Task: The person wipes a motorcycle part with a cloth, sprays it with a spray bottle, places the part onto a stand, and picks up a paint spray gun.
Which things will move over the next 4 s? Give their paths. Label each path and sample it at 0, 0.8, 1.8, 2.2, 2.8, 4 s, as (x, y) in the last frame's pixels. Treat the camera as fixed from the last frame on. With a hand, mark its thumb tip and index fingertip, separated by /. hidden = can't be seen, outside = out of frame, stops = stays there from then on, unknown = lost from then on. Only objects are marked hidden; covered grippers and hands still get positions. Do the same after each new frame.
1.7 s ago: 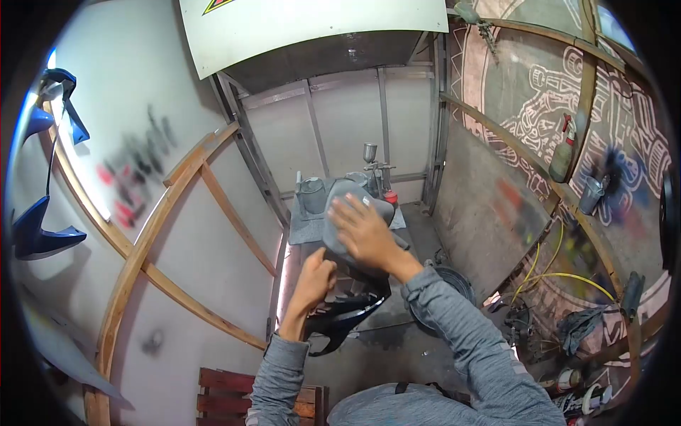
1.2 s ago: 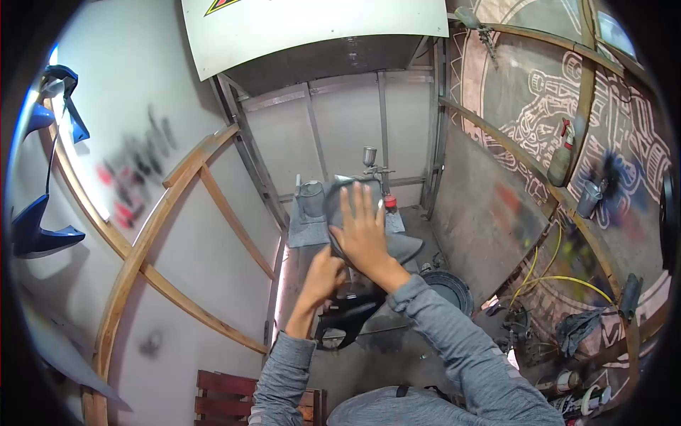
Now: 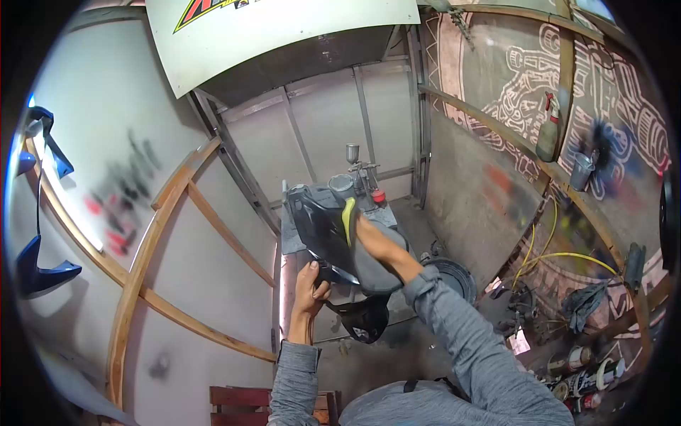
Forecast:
black motorcycle fairing: (332, 245) (345, 267) (357, 279) (350, 278) (352, 269) (321, 245)
grey and yellow cloth: (367, 250) (368, 229) (381, 228) (405, 214) (388, 246) (361, 236)
left hand: (313, 262)/(320, 266) (318, 270)/(328, 274) (334, 279)/(334, 289) (325, 281)/(333, 283) (327, 272)/(333, 278) (300, 246)/(303, 256)
right hand: (351, 216)/(345, 208) (347, 190)/(350, 201) (348, 191)/(353, 214) (419, 168)/(401, 175) (371, 205)/(377, 205) (348, 261)/(336, 230)

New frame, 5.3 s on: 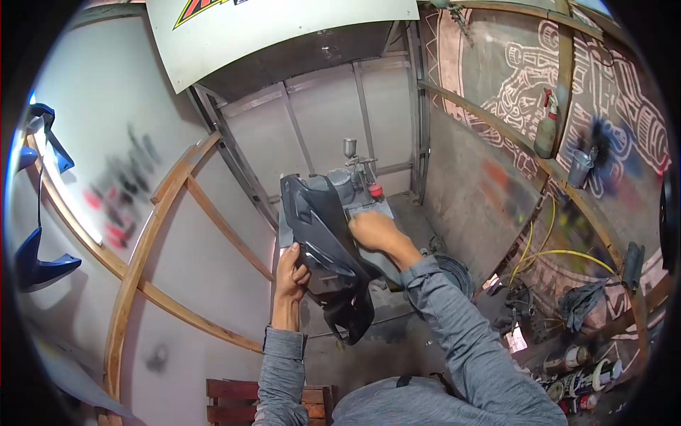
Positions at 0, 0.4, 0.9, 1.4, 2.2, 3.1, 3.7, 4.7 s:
black motorcycle fairing: (328, 247) (328, 250) (324, 233) (317, 225) (312, 222) (318, 228) (317, 234) (296, 235)
grey and yellow cloth: (378, 250) (354, 233) (362, 252) (349, 222) (358, 259) (360, 261) (363, 272) (352, 265)
left hand: (292, 244)/(301, 247) (275, 242)/(282, 243) (275, 228)/(279, 232) (282, 235)/(288, 240) (277, 226)/(282, 227) (283, 234)/(289, 234) (290, 233)/(297, 226) (274, 237)/(291, 223)
right hand: (354, 228)/(357, 231) (368, 271)/(351, 252) (362, 239)/(353, 252) (343, 232)/(338, 203) (345, 301)/(339, 294) (347, 307)/(339, 294) (353, 275)/(360, 240) (367, 303)/(344, 273)

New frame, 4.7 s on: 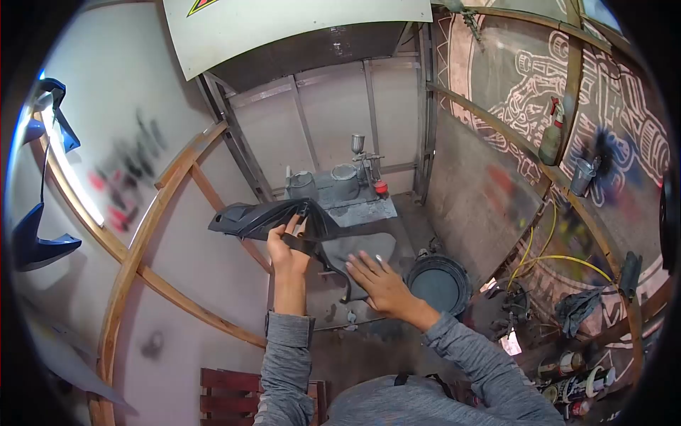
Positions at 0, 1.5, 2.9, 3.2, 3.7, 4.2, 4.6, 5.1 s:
black motorcycle fairing: (303, 224) (311, 229) (305, 230) (307, 252) (309, 264) (313, 255) (313, 245) (331, 252)
grey and yellow cloth: (359, 256) (352, 239) (358, 281) (358, 275) (341, 255) (370, 262) (362, 252) (371, 245)
left hand: (282, 225)/(299, 212) (274, 238)/(279, 241) (267, 258)/(275, 269) (254, 259)/(251, 266) (270, 257)/(274, 258) (269, 259)/(272, 265) (280, 267)/(282, 270) (314, 273)/(320, 272)
right hand: (371, 295)/(350, 263) (365, 261)/(360, 237) (343, 243)/(334, 247) (342, 249)/(335, 250) (353, 253)/(335, 230) (373, 268)/(363, 259) (368, 242)/(359, 243) (360, 213)/(342, 220)

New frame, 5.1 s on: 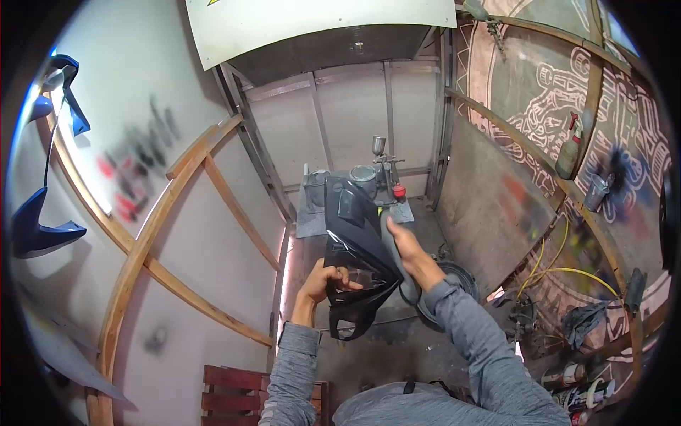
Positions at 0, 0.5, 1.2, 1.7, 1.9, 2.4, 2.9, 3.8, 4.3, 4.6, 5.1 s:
black motorcycle fairing: (356, 256) (364, 264) (361, 306) (357, 271) (373, 289) (344, 281) (225, 280) (190, 264) (193, 267) (183, 266) (187, 249)
grey and yellow cloth: (396, 250) (404, 269) (385, 229) (409, 281) (403, 211) (350, 260) (202, 224) (140, 222) (136, 222) (140, 227) (143, 225)
left hand: (337, 276)/(344, 275) (346, 282)/(353, 285) (363, 285)/(372, 283) (345, 265)/(356, 263) (368, 275)/(375, 276) (343, 261)/(348, 261) (210, 264)/(217, 266) (172, 248)/(180, 247) (178, 246)/(185, 245) (170, 249)/(178, 247) (172, 243)/(181, 242)
right hand: (387, 217)/(368, 223) (400, 237)/(385, 244) (351, 259)/(349, 240) (399, 246)/(401, 247) (417, 203)/(415, 202) (366, 269)/(354, 259) (204, 223)/(204, 213) (149, 235)/(142, 205) (143, 226)/(137, 215) (147, 237)/(139, 227) (177, 226)/(167, 210)

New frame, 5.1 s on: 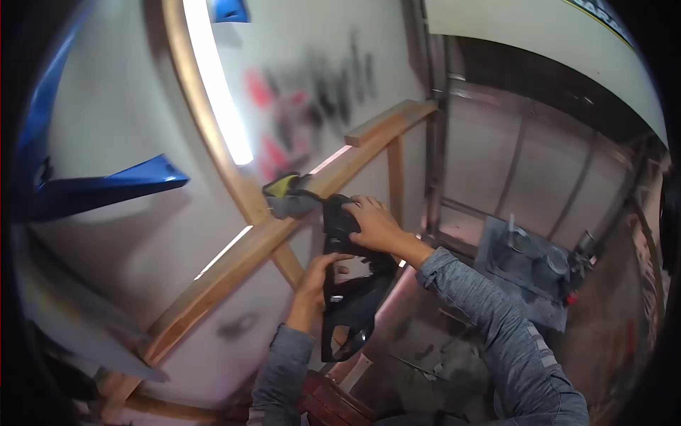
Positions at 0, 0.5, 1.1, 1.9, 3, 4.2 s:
black motorcycle fairing: (354, 275) (503, 263) (561, 256) (565, 223) (557, 235) (558, 237)
metal paint spray gun: (580, 264) (580, 264) (579, 255) (603, 258) (596, 269) (594, 310)
left hand: (335, 254)/(348, 258) (479, 233)/(492, 242) (548, 236)/(552, 233) (555, 232)/(555, 227) (550, 243)/(551, 236) (583, 326)/(585, 306)
right hand: (354, 235)/(347, 203) (551, 240)/(538, 242) (594, 248)/(584, 250) (611, 262)/(614, 259) (605, 272)/(607, 267) (602, 310)/(605, 308)

